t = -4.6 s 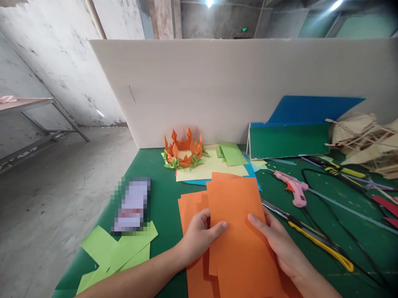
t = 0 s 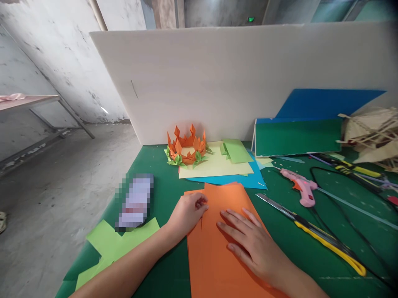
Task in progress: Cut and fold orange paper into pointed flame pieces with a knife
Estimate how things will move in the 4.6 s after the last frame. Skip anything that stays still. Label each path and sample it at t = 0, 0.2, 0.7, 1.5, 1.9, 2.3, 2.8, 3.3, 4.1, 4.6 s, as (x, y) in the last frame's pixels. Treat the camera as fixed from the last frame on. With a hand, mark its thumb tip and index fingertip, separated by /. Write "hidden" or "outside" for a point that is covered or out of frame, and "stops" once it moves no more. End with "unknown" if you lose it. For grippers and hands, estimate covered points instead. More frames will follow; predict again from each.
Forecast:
left hand: (206, 206)/(208, 204) (205, 204)/(205, 200) (206, 203)/(205, 194) (204, 202)/(205, 202) (204, 202)/(205, 193) (202, 203)/(206, 198) (202, 204)/(206, 210) (204, 210)/(211, 214) (226, 245)/(227, 216) (230, 242)/(224, 213)
right hand: (230, 245)/(216, 224) (229, 244)/(216, 224) (229, 243)/(214, 224) (232, 239)/(222, 221) (231, 241)/(221, 220) (231, 243)/(220, 217) (231, 243)/(220, 217) (231, 243)/(219, 217) (239, 223)/(227, 205) (248, 206)/(237, 194)

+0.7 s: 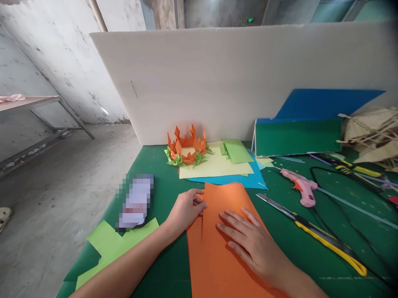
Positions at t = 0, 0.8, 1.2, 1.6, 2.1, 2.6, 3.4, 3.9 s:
left hand: (206, 203)/(205, 194) (205, 202)/(206, 202) (205, 202)/(206, 193) (202, 203)/(206, 198) (203, 204)/(207, 210) (204, 210)/(211, 214) (227, 245)/(227, 216) (230, 242)/(225, 213)
right hand: (229, 243)/(215, 224) (233, 239)/(223, 221) (232, 242)/(221, 220) (232, 244)/(220, 217) (232, 243)/(220, 217) (231, 243)/(220, 217) (239, 223)/(228, 205) (248, 206)/(237, 194)

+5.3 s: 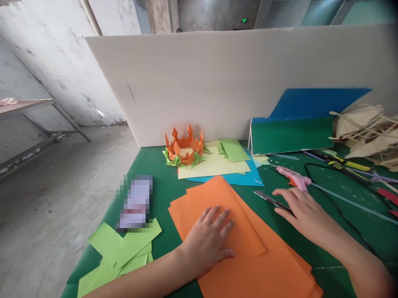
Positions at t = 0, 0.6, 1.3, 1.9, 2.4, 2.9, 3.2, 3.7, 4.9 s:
folded orange paper sheet: (225, 222) (216, 225) (216, 227) (214, 225) (214, 225) (214, 225) (213, 226) (220, 230) (226, 238)
stack of orange paper: (246, 269) (249, 261) stops
yellow utility knife: (285, 209) (314, 227) (297, 220) (292, 229) (286, 226) (275, 226) (276, 221) (271, 226) (264, 229)
left hand: (237, 254)/(233, 221) (228, 233)/(237, 225) (244, 246)/(246, 224) (231, 227)/(231, 203) unknown
right hand: (277, 206)/(274, 197) (296, 217)/(295, 207) (297, 212)/(284, 207) (287, 234)/(283, 226) (282, 230)/(274, 221) (267, 226)/(260, 220) (272, 222)/(267, 219) (268, 225)/(262, 226) (264, 229)/(249, 221)

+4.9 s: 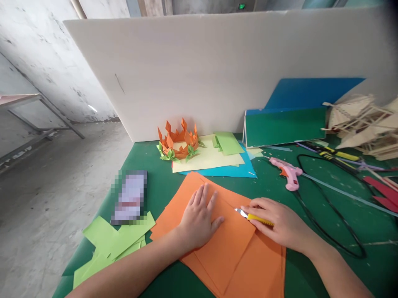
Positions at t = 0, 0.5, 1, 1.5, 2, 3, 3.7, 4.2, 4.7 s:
folded orange paper sheet: (218, 228) (216, 226) (216, 225) (216, 226) (216, 225) (217, 225) (234, 228) (243, 183) (245, 156)
yellow utility knife: (254, 218) (244, 210) (220, 191) (232, 180) (239, 183) (253, 188) stops
left hand: (225, 217)/(217, 192) (225, 217)/(213, 191) (225, 218)/(213, 191) (226, 219)/(224, 197) (224, 219)/(223, 200) (218, 212)/(221, 209) (228, 234)/(232, 235) (221, 224)/(225, 226) (209, 190)/(217, 190)
right hand: (254, 217)/(240, 210) (248, 209)/(237, 204) (226, 192)/(219, 186) (238, 182)/(232, 174) (242, 186)/(234, 178) (229, 200)/(226, 192) (234, 204)/(235, 209) (273, 170)/(275, 167) (269, 171)/(265, 167)

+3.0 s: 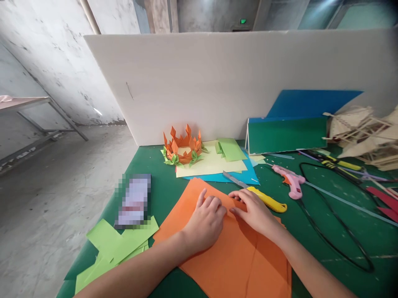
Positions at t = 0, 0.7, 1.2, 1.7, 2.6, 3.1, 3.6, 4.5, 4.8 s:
folded orange paper sheet: (221, 232) (239, 235) (247, 189) (249, 163) (224, 168) (224, 182) (224, 188) (224, 192) (230, 200)
left hand: (222, 218)/(225, 216) (233, 241)/(238, 242) (226, 231)/(230, 232) (214, 195)/(222, 196) (188, 169)/(210, 175) (197, 178)/(203, 178) (195, 183)/(199, 174) (190, 169)/(211, 182) (189, 165)/(201, 167)
right hand: (233, 206)/(230, 198) (238, 210)/(239, 216) (278, 177)/(279, 174) (273, 178)/(269, 174) (257, 192)/(253, 171) (259, 200)/(247, 176) (243, 219)/(239, 210) (258, 182)/(258, 189) (261, 181)/(262, 184)

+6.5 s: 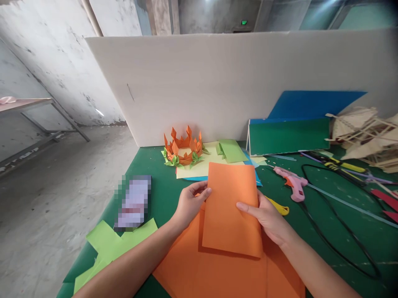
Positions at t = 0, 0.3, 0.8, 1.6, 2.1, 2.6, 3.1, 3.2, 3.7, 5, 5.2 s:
folded orange paper sheet: (232, 209) (231, 210) (229, 211) (218, 212) stops
left hand: (213, 188)/(214, 184) (211, 186)/(211, 182) (209, 190)/(208, 183) (197, 194)/(204, 191) (197, 194)/(202, 196) (195, 196)/(202, 199) (200, 202)/(201, 200) (202, 203)/(201, 200) (207, 210)/(214, 209) (219, 217)/(220, 210) (220, 217)/(220, 210)
right hand: (238, 201)/(240, 182) (237, 202)/(239, 182) (235, 203)/(238, 184) (227, 218)/(217, 205) (226, 220)/(216, 207) (226, 220)/(217, 209) (227, 218)/(216, 209) (227, 218)/(216, 209) (222, 257)/(212, 240) (252, 234)/(249, 241) (257, 247)/(253, 251)

